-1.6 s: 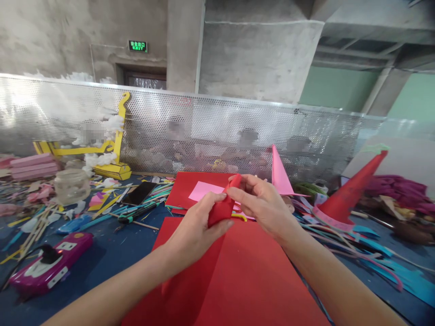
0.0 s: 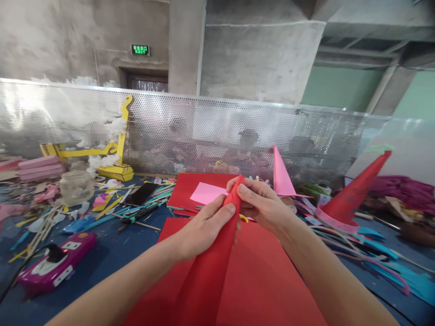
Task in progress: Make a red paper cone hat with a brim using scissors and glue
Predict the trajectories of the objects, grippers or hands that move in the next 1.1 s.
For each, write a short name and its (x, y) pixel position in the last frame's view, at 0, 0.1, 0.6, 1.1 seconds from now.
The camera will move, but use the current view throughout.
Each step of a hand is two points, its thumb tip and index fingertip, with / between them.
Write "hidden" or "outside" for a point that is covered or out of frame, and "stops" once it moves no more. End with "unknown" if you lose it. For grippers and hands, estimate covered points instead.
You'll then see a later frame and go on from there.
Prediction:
rolled red paper cone: (213, 255) (212, 256) (213, 255) (223, 243)
left hand: (238, 201)/(238, 219) (238, 200)/(237, 219) (233, 196)/(234, 212) (209, 177)/(213, 180)
right hand: (237, 186)/(229, 193) (235, 185)/(229, 191) (236, 184)/(221, 188) (212, 212)/(214, 180)

